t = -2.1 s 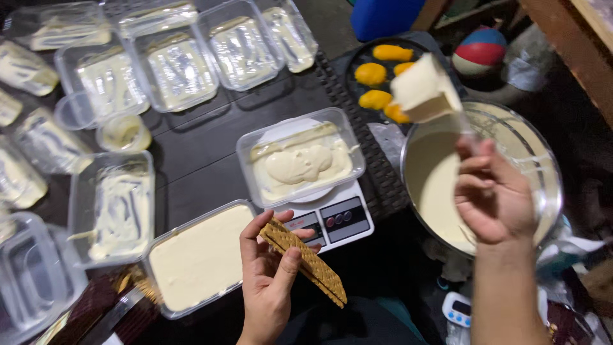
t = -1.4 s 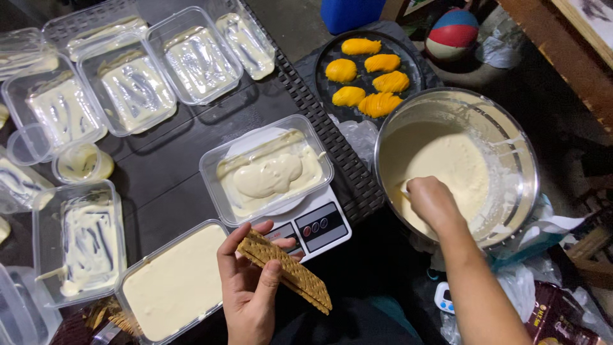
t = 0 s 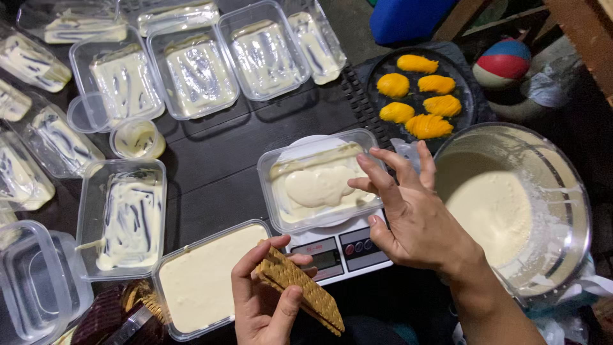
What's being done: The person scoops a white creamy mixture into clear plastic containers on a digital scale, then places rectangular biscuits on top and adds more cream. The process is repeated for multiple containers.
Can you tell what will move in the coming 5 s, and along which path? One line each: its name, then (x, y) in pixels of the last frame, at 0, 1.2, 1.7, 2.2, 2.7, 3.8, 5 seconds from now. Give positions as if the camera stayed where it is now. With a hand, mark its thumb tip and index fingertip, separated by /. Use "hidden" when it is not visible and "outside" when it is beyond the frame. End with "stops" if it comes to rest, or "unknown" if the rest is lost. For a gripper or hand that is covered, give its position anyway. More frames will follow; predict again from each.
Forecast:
rectangular graham biscuit: (296, 295) (296, 286) (332, 294) (442, 327) (436, 325) (432, 300) (393, 239)
rectangular graham biscuit: (302, 288) (302, 280) (338, 289) (449, 326) (444, 325) (440, 299) outside
left hand: (298, 282)/(268, 243) (298, 274)/(269, 236) (339, 290)/(316, 247) (453, 303)/(439, 262) (443, 297)/(446, 295) (442, 279)/(439, 276) (309, 338)/(306, 276)
right hand: (370, 218)/(363, 152) (446, 178)/(418, 136) (503, 252)/(489, 209) (525, 339)/(527, 322) (456, 291)/(470, 294) (468, 306)/(484, 295) (430, 282)/(429, 247)

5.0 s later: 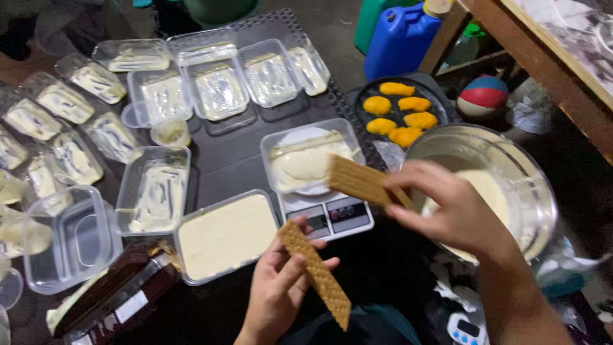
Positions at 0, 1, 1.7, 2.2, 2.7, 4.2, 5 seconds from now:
rectangular graham biscuit: (366, 184) (300, 153) (298, 151) (296, 151) (299, 143) (298, 151) (293, 152)
rectangular graham biscuit: (316, 273) (281, 227) (296, 227) (293, 228) (287, 221) (308, 167) (308, 169)
left hand: (303, 256)/(303, 221) (268, 209)/(268, 188) (300, 215)/(297, 184) (295, 215)/(293, 186) (280, 211)/(282, 183) (300, 172)/(292, 161) (298, 175)/(296, 161)
right hand: (396, 215)/(392, 188) (328, 149)/(320, 143) (319, 165)/(310, 161) (319, 160)/(305, 152) (323, 161)/(309, 150) (323, 158)/(311, 154) (318, 160)/(301, 155)

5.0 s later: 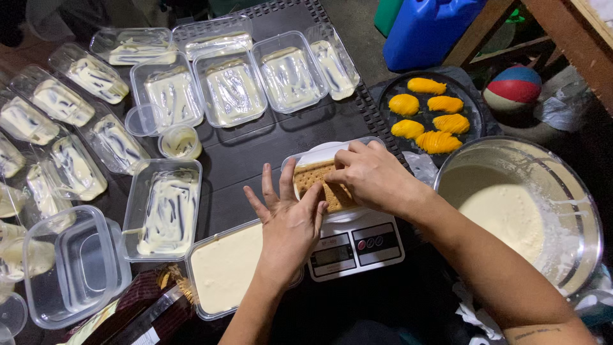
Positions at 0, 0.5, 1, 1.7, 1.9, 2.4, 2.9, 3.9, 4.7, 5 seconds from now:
rectangular graham biscuit: (319, 174) (320, 173) (328, 170) (339, 165) (340, 164) (343, 162) (345, 161) (334, 168) stops
rectangular graham biscuit: (336, 196) (337, 196) (337, 195) (350, 189) (352, 187) (355, 188) (358, 188) (339, 189) stops
left hand: (326, 204)/(323, 187) (337, 211)/(322, 185) (340, 216)/(319, 185) (360, 211)/(338, 174) (363, 207)/(336, 170) (351, 191)/(348, 172) (357, 200)/(346, 163) (335, 231)/(308, 185) (299, 255)/(267, 208) (310, 272)/(276, 229)
right hand: (348, 185)/(328, 178) (347, 184)/(328, 177) (369, 194)/(348, 187) (377, 201)/(356, 187) (374, 198)/(358, 190) (377, 203)/(359, 194) (375, 205)/(360, 193) (392, 192)/(374, 179) (383, 234)/(408, 195) (379, 235)/(408, 194)

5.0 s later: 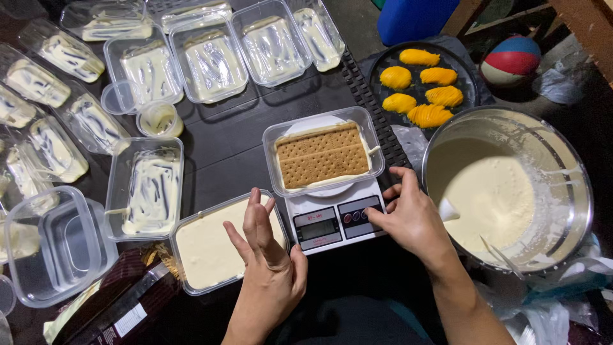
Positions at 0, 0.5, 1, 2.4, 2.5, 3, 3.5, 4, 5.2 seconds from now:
white plastic measuring scoop: (447, 211) (447, 211) (442, 200) (512, 157) (505, 156) (440, 175) (429, 192) (429, 185) (459, 175)
left hand: (296, 249)/(256, 205) (309, 252)/(280, 205) (408, 271)/(426, 235) (450, 265)/(455, 238) (451, 267)/(458, 237) (451, 268)/(457, 236) (452, 271)/(459, 240) stops
right hand: (369, 212)/(397, 170) (373, 211)/(396, 173) (454, 199)/(462, 202) (516, 169)/(516, 174) (507, 169)/(507, 173) (459, 188)/(452, 189) (466, 203)/(458, 208) (461, 206)/(452, 206) (491, 209)/(477, 204)

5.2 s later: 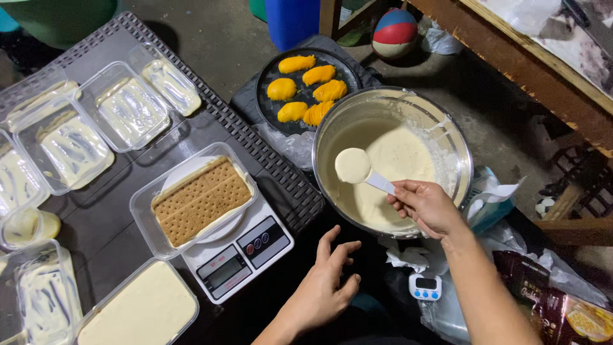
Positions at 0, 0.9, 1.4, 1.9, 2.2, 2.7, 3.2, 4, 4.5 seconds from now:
white plastic measuring scoop: (358, 169) (371, 169) (371, 162) (235, 160) (164, 213) (179, 210) (188, 209) (191, 196) (204, 193)
left hand: (358, 278)/(359, 243) (300, 216)/(339, 212) (299, 215)/(340, 210) (270, 290)/(285, 271) (172, 298)/(174, 286) (168, 279)/(157, 266) stops
right hand: (397, 191)/(387, 188) (407, 197)/(395, 194) (409, 192)/(399, 190) (308, 184)/(296, 178) (221, 230)/(218, 215) (243, 234)/(226, 221) (252, 235)/(233, 220) (249, 235)/(229, 218) (243, 223)/(235, 205)

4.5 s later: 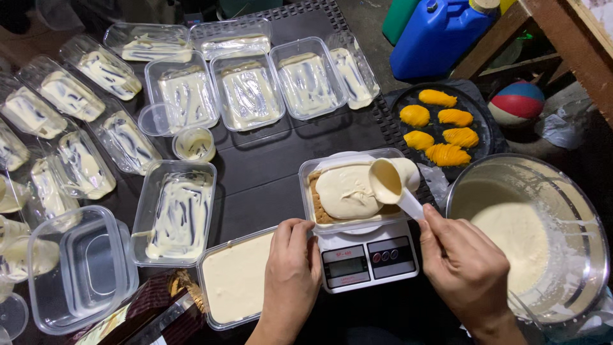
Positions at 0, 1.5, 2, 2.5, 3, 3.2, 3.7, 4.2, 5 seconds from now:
white plastic measuring scoop: (394, 182) (364, 191) (363, 191) (359, 187) (362, 187) (395, 181) (374, 171) (375, 171) (486, 216)
left hand: (315, 241)/(310, 224) (287, 245)/(259, 229) (297, 284)/(280, 272) (286, 278)/(257, 270) (308, 269)/(288, 242) (308, 269)/(287, 241) (309, 268)/(288, 241) (311, 267)/(292, 238) (401, 277)/(411, 261)
right hand: (423, 224)/(428, 206) (422, 242)/(416, 221) (422, 239)/(418, 219) (424, 235)/(420, 216) (428, 236)/(426, 217) (437, 234)/(441, 220) (414, 217)/(411, 201) (436, 209)/(425, 204) (517, 246)/(521, 236)

